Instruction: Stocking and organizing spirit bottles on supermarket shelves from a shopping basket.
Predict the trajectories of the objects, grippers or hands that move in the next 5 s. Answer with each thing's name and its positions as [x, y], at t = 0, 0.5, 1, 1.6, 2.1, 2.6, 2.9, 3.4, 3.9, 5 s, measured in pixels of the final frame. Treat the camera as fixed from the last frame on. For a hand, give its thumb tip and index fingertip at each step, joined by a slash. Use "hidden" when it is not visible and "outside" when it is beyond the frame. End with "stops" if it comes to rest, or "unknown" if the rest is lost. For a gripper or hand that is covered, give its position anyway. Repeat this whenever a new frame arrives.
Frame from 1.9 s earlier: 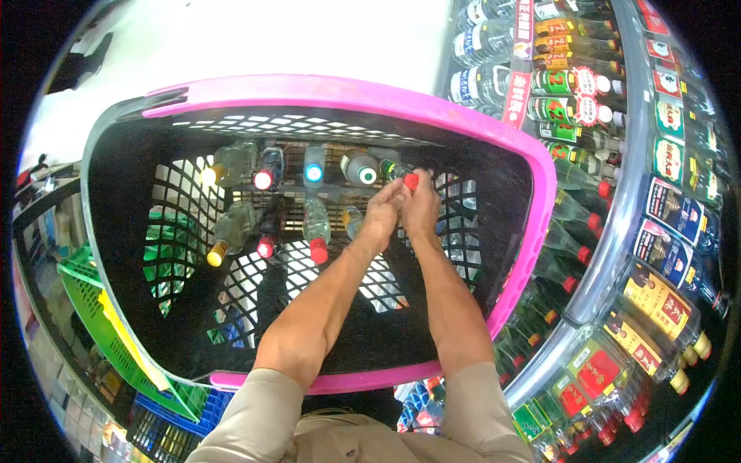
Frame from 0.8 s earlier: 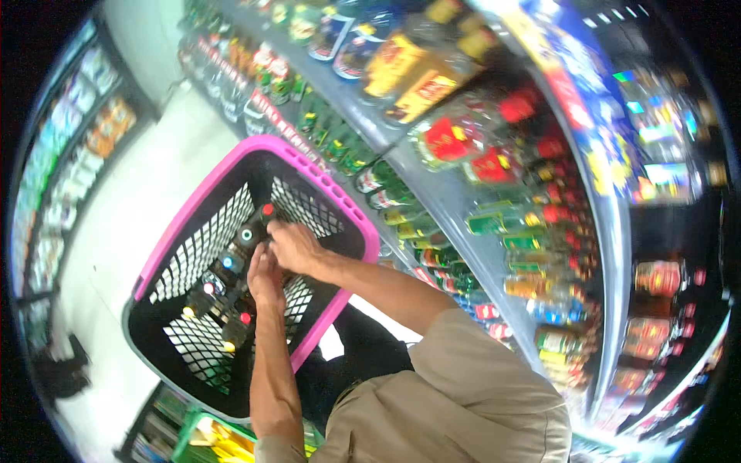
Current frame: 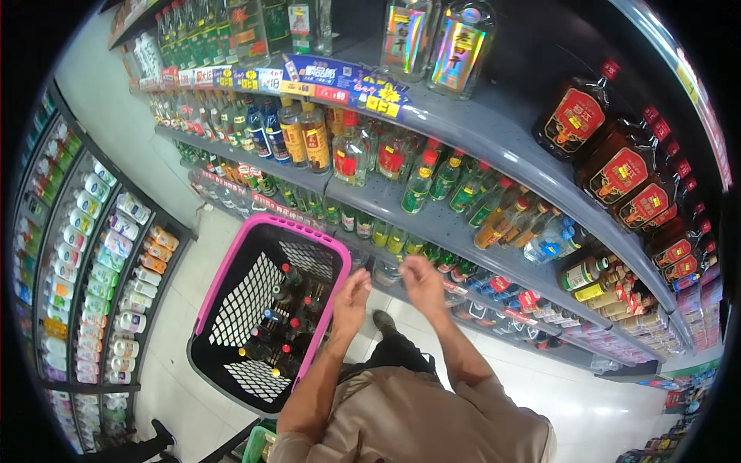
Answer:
small red-capped bottle with green label: [419, 182] [419, 182] [415, 189] [427, 208] [378, 259] [319, 319] [312, 305] [305, 271] [310, 276] [318, 288]
left hand: [368, 286]/[363, 271] [419, 211]/[392, 186] [423, 203]/[404, 184] [434, 223]/[417, 199] [395, 267]/[364, 243] [341, 315]/[306, 297] [333, 304]/[300, 287] [321, 276]/[311, 278] [315, 275]/[319, 270] [321, 279]/[329, 282]
right hand: [402, 270]/[405, 263] [429, 183]/[444, 165] [421, 182]/[424, 169] [435, 204]/[442, 182] [387, 263]/[389, 227] [321, 322]/[301, 304] [313, 307]/[298, 292] [304, 266]/[305, 251] [313, 272]/[315, 263] [320, 283]/[319, 279]

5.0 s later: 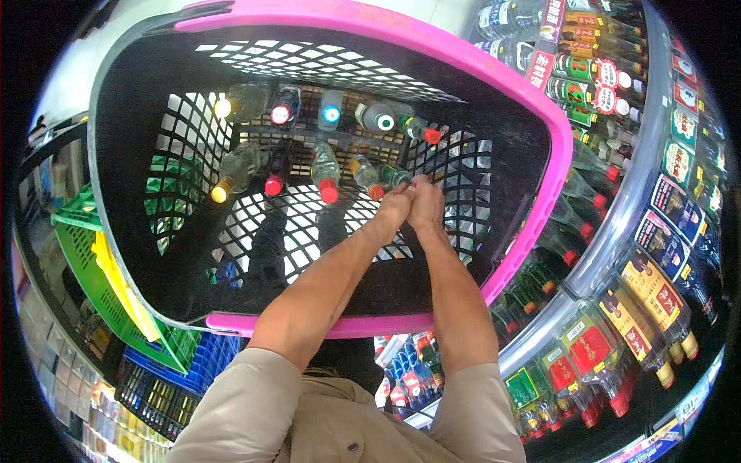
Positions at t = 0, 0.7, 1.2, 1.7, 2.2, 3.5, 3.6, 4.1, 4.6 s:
small red-capped bottle with green label: [397, 178] [395, 178] [393, 181] [397, 193] stops
left hand: [413, 187]/[407, 187] [409, 191]/[407, 189] [403, 192]/[402, 190] [379, 305]/[401, 290] [272, 322]/[273, 312] [324, 347]/[325, 335] [320, 350]/[322, 337] [250, 357]/[253, 341] [206, 361]/[212, 336]
right hand: [407, 188]/[413, 181] [405, 192]/[413, 184] [394, 194]/[409, 187] [420, 212]/[436, 204] [357, 306]/[364, 292] [316, 353]/[313, 342] [314, 351]/[311, 340] [326, 331]/[331, 300] [262, 208]/[273, 187]

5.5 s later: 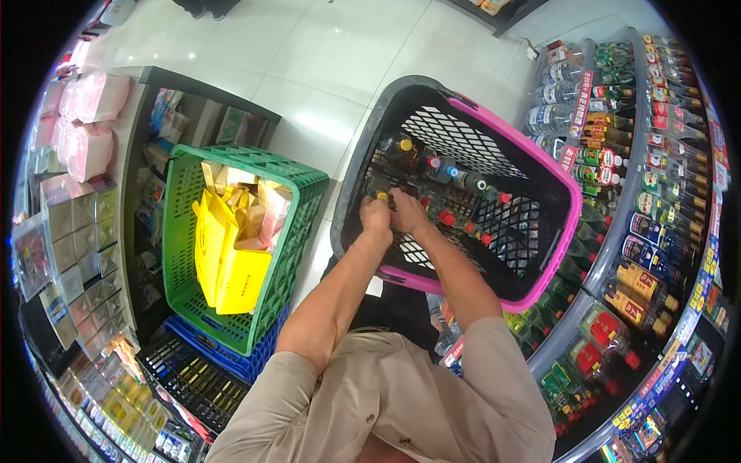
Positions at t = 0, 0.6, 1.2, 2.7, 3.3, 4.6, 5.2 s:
gold-capped clear bottle with white and green label: [397, 147] [396, 146] [390, 149] [453, 197] [514, 343] hidden hidden
left hand: [382, 201]/[384, 196] [392, 176]/[380, 170] [383, 152]/[392, 148] [425, 218]/[421, 155] [466, 319]/[507, 280] unknown
right hand: [384, 206]/[392, 193] [401, 154]/[418, 140] [392, 148]/[405, 144] [496, 223]/[512, 209] [525, 437]/[554, 428] unknown

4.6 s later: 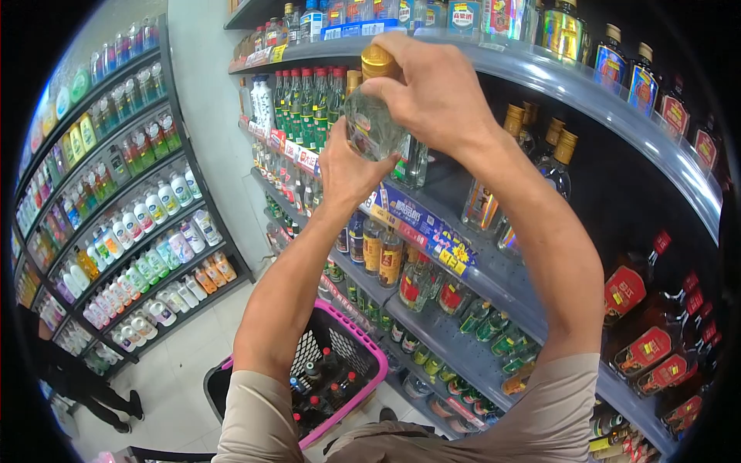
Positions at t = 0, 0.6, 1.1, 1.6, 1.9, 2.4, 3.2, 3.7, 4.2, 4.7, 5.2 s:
gold-capped clear bottle with white and green label: [374, 116] [381, 122] [387, 126] [388, 133] [389, 132] [386, 132] [387, 131] [386, 131] [383, 134] hidden hidden
left hand: [396, 157]/[351, 120] [396, 162]/[360, 131] [397, 164]/[364, 135] [396, 175]/[370, 151] [395, 174]/[371, 153] [395, 172]/[371, 155] [397, 173]/[373, 157] [395, 175]/[369, 156] [389, 180]/[358, 151] [242, 295]/[239, 286] [276, 425]/[277, 422]
right hand: [373, 83]/[384, 60] [381, 94]/[391, 77] [387, 95]/[397, 76] [388, 103]/[398, 85] [387, 100]/[398, 83] [383, 95]/[393, 78] [382, 95]/[391, 77] [383, 97]/[391, 78] [386, 107]/[396, 85] [262, 191]/[269, 173] [271, 398]/[275, 390]

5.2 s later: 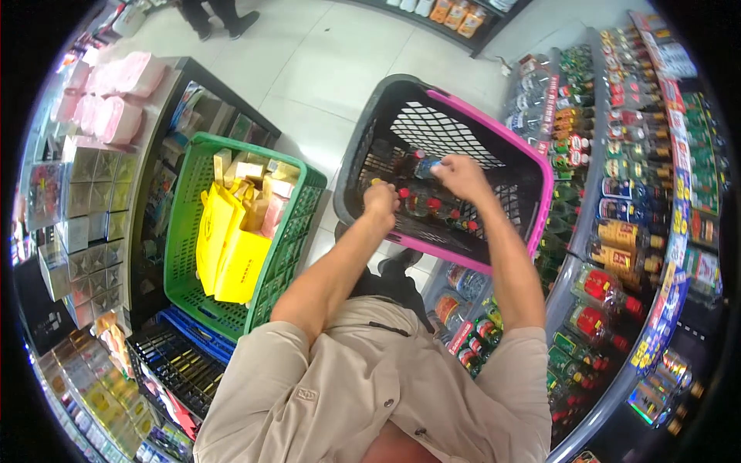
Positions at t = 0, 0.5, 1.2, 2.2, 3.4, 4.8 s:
gold-capped clear bottle with holographic label: [375, 178] [371, 183] [375, 183] [514, 221] hidden [678, 392]
left hand: [388, 183]/[392, 181] [373, 193]/[374, 193] [369, 193]/[368, 192] [452, 221]/[476, 165] [657, 400]/[690, 366] [653, 365]/[679, 333]
right hand: [434, 171]/[442, 168] [378, 193]/[383, 183] [380, 188]/[384, 184] [550, 260]/[559, 233] unknown

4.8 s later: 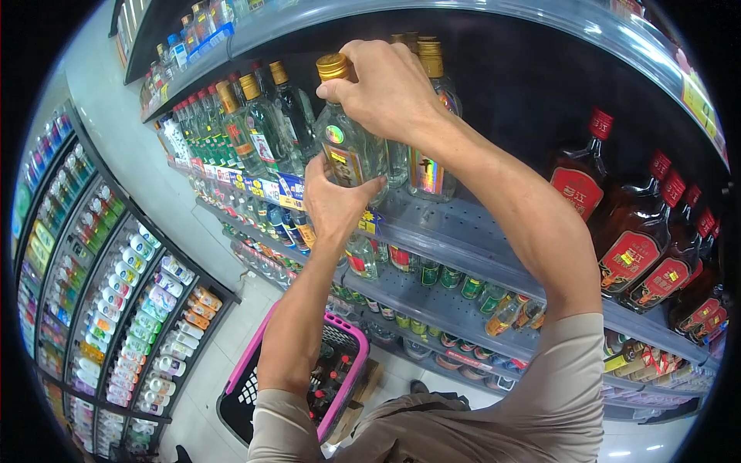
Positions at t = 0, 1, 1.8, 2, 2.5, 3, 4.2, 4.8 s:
left hand: [378, 180]/[331, 156] [380, 176]/[341, 164] [378, 176]/[342, 166] [378, 176]/[338, 165] [379, 179]/[337, 164] [377, 180]/[334, 164] [333, 215]/[284, 186] [315, 414]/[307, 403]
right hand: [325, 91]/[354, 81] [339, 79]/[343, 57] [337, 81]/[340, 55] [337, 82]/[338, 53] [340, 84]/[339, 51] [339, 85]/[339, 51] [290, 293]/[273, 273] [290, 380]/[289, 373]

